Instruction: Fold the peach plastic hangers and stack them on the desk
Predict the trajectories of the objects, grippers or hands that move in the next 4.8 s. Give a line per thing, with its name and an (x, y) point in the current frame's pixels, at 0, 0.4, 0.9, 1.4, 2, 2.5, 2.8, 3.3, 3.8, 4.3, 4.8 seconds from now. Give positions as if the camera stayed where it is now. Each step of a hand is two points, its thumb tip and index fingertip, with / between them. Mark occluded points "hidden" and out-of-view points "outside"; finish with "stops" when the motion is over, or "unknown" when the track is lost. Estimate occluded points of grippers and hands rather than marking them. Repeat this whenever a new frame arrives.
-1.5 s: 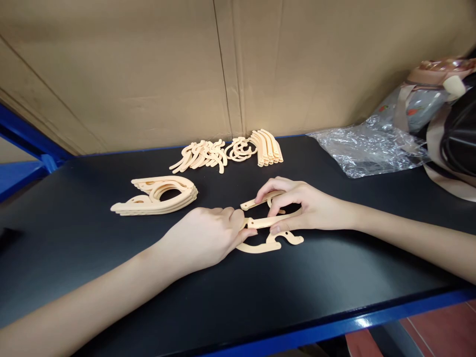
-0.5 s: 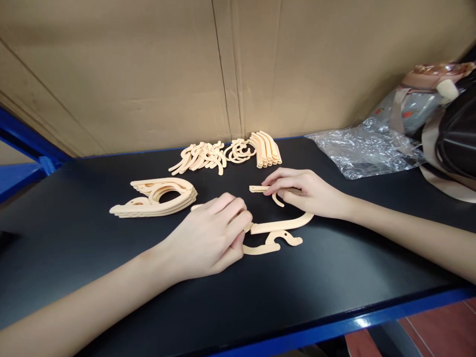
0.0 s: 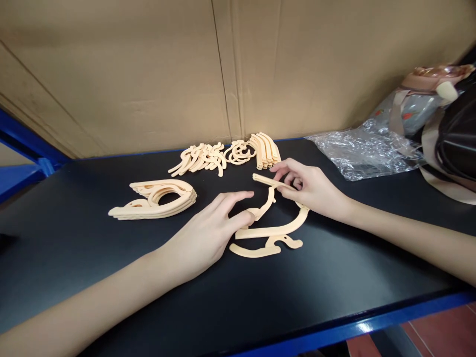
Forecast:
peach folding hanger: (283, 220) (286, 217) (283, 212) (281, 210) (281, 212) (277, 212) (276, 216) (247, 214) (238, 220) (232, 220) (241, 219)
peach hanger arm extension: (268, 247) (268, 247) (268, 247) (268, 247) (268, 247) (268, 247) (268, 247) (268, 247) (267, 271) (294, 226) (278, 210)
left hand: (233, 220)/(252, 221) (253, 236)/(249, 227) (245, 229)/(253, 219) (243, 224)/(253, 220) (255, 245)/(259, 229) (255, 239)/(262, 211) (257, 242)/(258, 216) (253, 230)/(253, 213) (236, 213)/(242, 213) (223, 208)/(235, 218) (249, 236)/(253, 229)
right hand: (280, 190)/(270, 175) (286, 179)/(280, 162) (284, 179)/(277, 165) (282, 185)/(272, 171) (276, 191)/(266, 192) (277, 197)/(261, 200) (277, 205)/(258, 206) (270, 225)/(271, 223) (284, 260)/(280, 259) (289, 207)/(289, 219) (287, 210)/(284, 213)

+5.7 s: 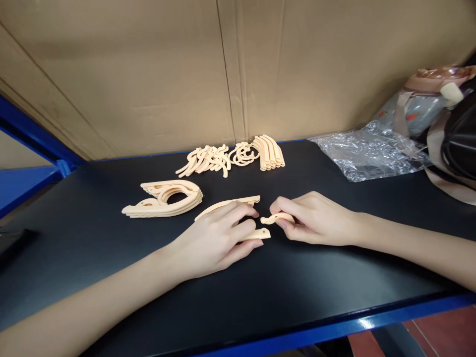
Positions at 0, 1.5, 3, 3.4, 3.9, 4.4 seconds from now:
peach folding hanger: (227, 210) (226, 208) (227, 211) (228, 211) (227, 212) (239, 235)
peach hanger arm extension: (281, 216) (278, 217) (277, 231) (276, 233) (277, 236) (281, 265)
left hand: (258, 240)/(252, 239) (257, 235)/(249, 232) (260, 241)/(249, 239) (262, 242)/(251, 240) (263, 246)/(249, 243) (256, 231)/(248, 236)
right hand: (280, 223)/(281, 222) (276, 224)/(277, 223) (279, 239)/(286, 232) (280, 241)/(285, 227) (282, 248)/(286, 230) (284, 262)/(283, 255)

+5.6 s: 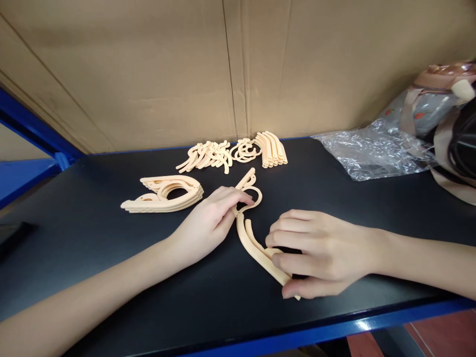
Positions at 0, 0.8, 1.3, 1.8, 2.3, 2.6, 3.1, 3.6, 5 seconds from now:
peach folding hanger: (245, 226) (251, 210) (262, 215) (272, 217) (265, 225) (266, 213) (269, 211) (260, 202) (166, 188)
peach hanger arm extension: (262, 250) (268, 215) (272, 211) (270, 202) (260, 208) hidden hidden hidden hidden
left hand: (231, 207)/(254, 204) (223, 204)/(250, 202) (240, 210)/(255, 202) (260, 232)/(262, 199) (264, 251)/(261, 199) (261, 239)/(258, 194) (261, 234)/(260, 192) (254, 222)/(253, 186) (157, 197)/(160, 170)
right hand: (283, 296)/(288, 270) (290, 212)/(272, 220) (284, 200)/(275, 201) (280, 201)/(274, 195) (275, 215)/(275, 203) (277, 215)/(283, 221) (278, 207)/(275, 214) (284, 185)/(287, 206) (278, 196)/(276, 208)

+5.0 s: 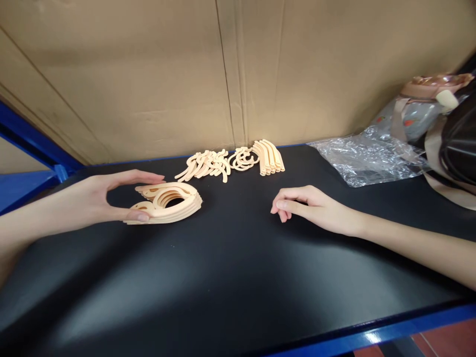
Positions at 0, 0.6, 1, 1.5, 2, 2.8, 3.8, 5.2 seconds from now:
left hand: (156, 208)/(160, 181) (161, 209)/(164, 172) (161, 205)/(164, 172) (160, 211)/(162, 170) (235, 205)/(231, 180) (234, 168)/(221, 170) (226, 174)/(221, 178) (239, 212)/(228, 226)
right hand: (276, 205)/(275, 217) (276, 209)/(275, 220) (275, 210)/(274, 219) (275, 212)/(273, 220) (275, 212)/(274, 220) (276, 214)/(276, 220) (276, 214)/(276, 221) (281, 192)/(278, 195)

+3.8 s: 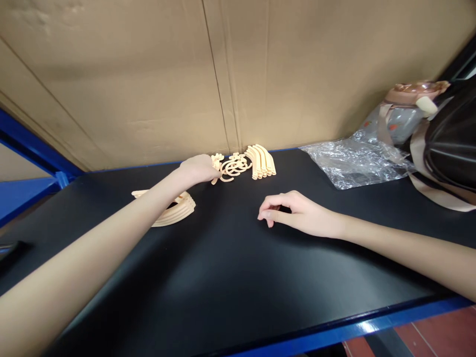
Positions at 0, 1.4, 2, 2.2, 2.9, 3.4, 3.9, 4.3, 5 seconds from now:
pair of peach hanger arm extensions: hidden (242, 203) (254, 220) (253, 221) (251, 222) (250, 222) stops
left hand: (220, 179)/(215, 183) (228, 216)/(218, 229) (231, 225)/(230, 229) (231, 223)/(231, 226) (238, 229)/(239, 225) (237, 233)/(237, 232) (232, 222)/(232, 220) (232, 179)/(232, 179) (234, 173)/(234, 179)
right hand: (263, 217)/(264, 224) (267, 196)/(266, 198) (263, 211)/(266, 207) (264, 213)/(262, 206) (258, 213)/(258, 208) (259, 217)/(257, 213) (259, 212)/(258, 208) (262, 207)/(262, 209) (264, 208)/(263, 214)

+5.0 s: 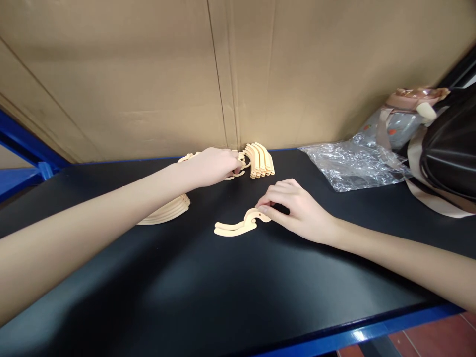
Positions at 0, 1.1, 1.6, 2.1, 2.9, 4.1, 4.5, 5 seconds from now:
peach hanger hook: (237, 173) (246, 196) (226, 214) (203, 235) (191, 238) stops
pair of curved peach hanger tubes: hidden hidden hidden hidden (262, 158) (237, 194) (241, 196) (248, 199)
left hand: (232, 171)/(232, 177) (235, 194)/(233, 202) unknown
right hand: (262, 209)/(260, 214) (262, 205)/(261, 208) (262, 204)/(261, 209) (270, 180)/(268, 187) (260, 154)/(266, 151) (253, 195)/(242, 189) (215, 217)/(219, 218) (196, 216)/(204, 222)

